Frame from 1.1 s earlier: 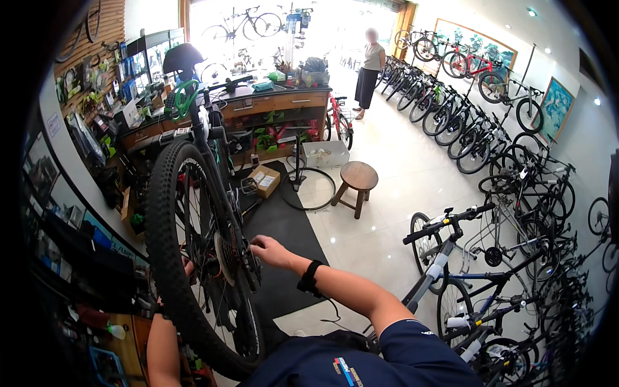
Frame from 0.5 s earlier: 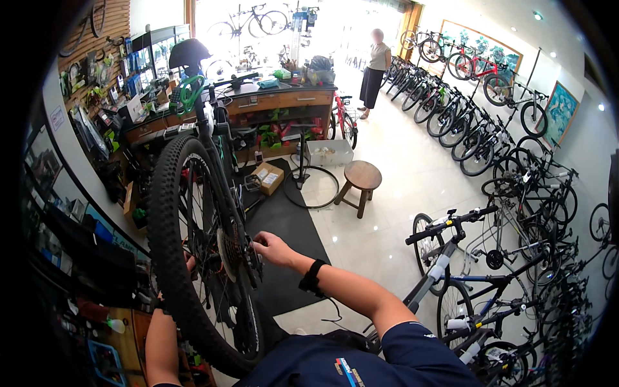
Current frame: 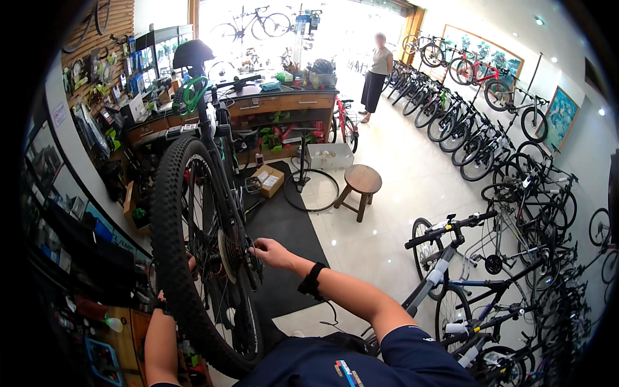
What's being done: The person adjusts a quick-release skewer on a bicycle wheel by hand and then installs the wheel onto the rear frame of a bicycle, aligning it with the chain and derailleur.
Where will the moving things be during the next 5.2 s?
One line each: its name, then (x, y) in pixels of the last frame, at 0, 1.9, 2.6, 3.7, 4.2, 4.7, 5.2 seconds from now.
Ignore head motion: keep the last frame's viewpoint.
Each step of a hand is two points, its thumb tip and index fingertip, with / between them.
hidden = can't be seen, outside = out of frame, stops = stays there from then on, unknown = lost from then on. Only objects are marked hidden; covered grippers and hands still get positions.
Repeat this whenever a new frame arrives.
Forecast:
right hand: (250, 249)/(253, 250) (244, 250)/(250, 253) (247, 249)/(251, 251) (346, 201)/(338, 213) (244, 249)/(249, 248) (247, 246)/(253, 250) (247, 244)/(251, 246)

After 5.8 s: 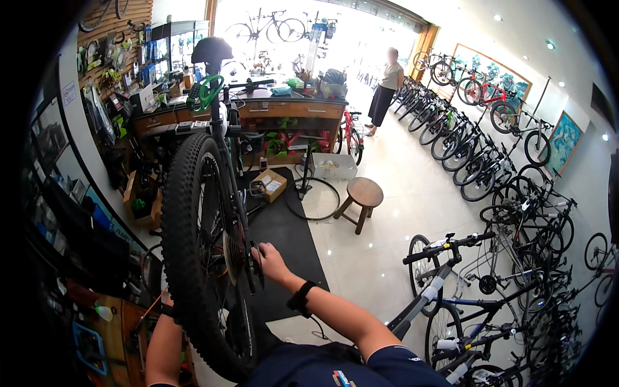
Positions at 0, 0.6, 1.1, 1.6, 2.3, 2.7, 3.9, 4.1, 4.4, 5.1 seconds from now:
bicycle wheel with black knobby tire: (208, 257) (206, 259) (199, 262) (199, 261) (197, 260) (196, 263) (216, 263) (236, 260) (239, 258) (245, 260)
left hand: (194, 260)/(189, 250) (192, 255)/(188, 246) (192, 253)/(190, 249) (192, 255)/(191, 250) (193, 253)/(191, 248) (198, 253)/(195, 248) (199, 268)/(203, 256) (211, 258)/(203, 258) stops

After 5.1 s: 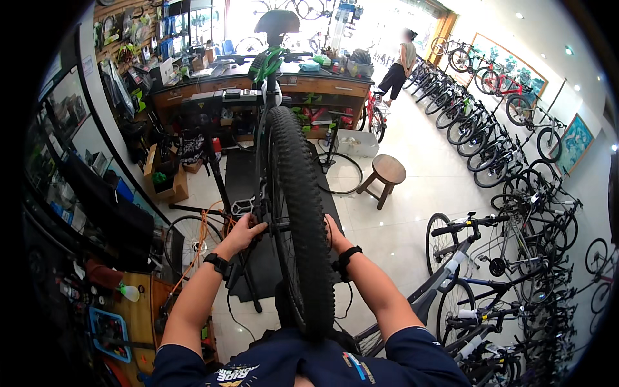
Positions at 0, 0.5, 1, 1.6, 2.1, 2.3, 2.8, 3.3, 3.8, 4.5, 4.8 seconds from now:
left hand: (266, 224)/(260, 224) (263, 222)/(260, 232) (260, 237)/(254, 234) (254, 234)/(255, 234) (253, 237)/(251, 229) (259, 226)/(260, 229) (262, 225)/(257, 231) (266, 224)/(263, 229) stops

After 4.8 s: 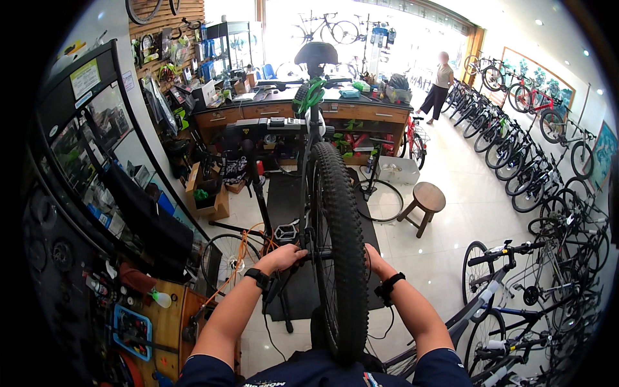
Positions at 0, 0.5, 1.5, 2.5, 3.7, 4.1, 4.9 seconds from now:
bicycle wheel with black knobby tire: (338, 253) (336, 254) (332, 252) (332, 253) (324, 256) (317, 256) (307, 256)
left hand: (308, 251)/(301, 260) (301, 256)/(301, 257) (304, 252)/(300, 254) (303, 252)/(301, 257) (301, 252)/(298, 257) (300, 255)/(303, 256) (290, 262)/(295, 261)
right hand: (352, 242)/(351, 252) (350, 242)/(353, 253) (350, 241)/(356, 254) (354, 249)/(356, 255) (353, 251)/(355, 254) (364, 236)/(365, 230) (351, 132)/(351, 108)

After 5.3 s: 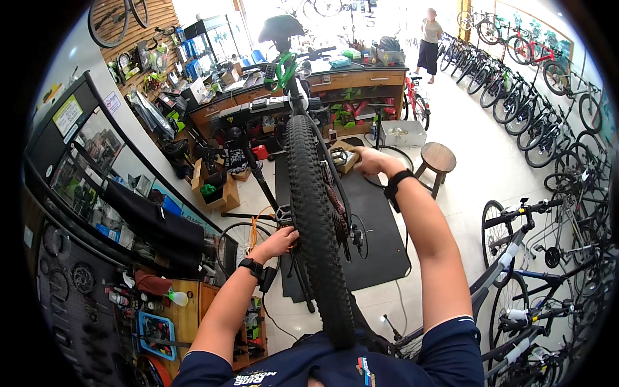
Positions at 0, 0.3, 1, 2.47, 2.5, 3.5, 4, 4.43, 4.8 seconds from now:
bicycle wheel with black knobby tire: (317, 231) (317, 229) (328, 229) (334, 226) (334, 227) (339, 227) (342, 225) (340, 227) (337, 227)
right hand: (353, 169)/(351, 162) (362, 215)/(363, 215) (353, 225)/(356, 226) stops

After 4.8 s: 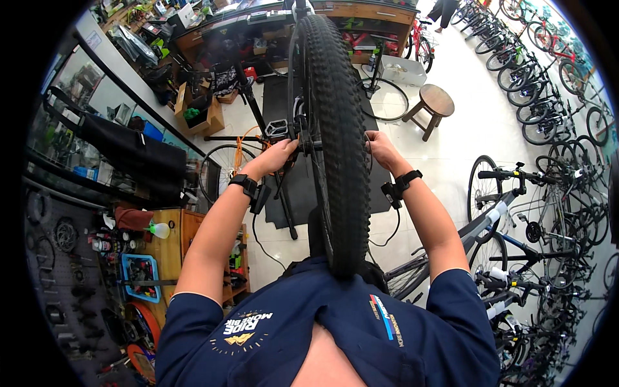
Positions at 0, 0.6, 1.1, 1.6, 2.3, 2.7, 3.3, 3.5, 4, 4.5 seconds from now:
bicycle wheel with black knobby tire: (336, 145) (336, 146) (338, 144) (339, 144) (338, 144) (336, 144) (337, 143) (337, 143) (335, 143) (286, 151)
left hand: (295, 141)/(293, 151) (296, 142)/(294, 151) (300, 144)/(295, 152) (302, 143)/(286, 150) (294, 150)/(294, 144) (299, 142)/(297, 149) (299, 140)/(295, 150) (300, 140)/(295, 150) (300, 143)/(300, 148) (281, 146)/(280, 144)
right hand: (355, 140)/(356, 143) (355, 140)/(356, 144) (352, 127)/(354, 142) (352, 128)/(352, 142) (355, 143)/(354, 142) (356, 138)/(355, 144) (354, 134)/(353, 141) (352, 131)/(354, 139) (354, 128)/(357, 138) (343, 127)/(348, 145)

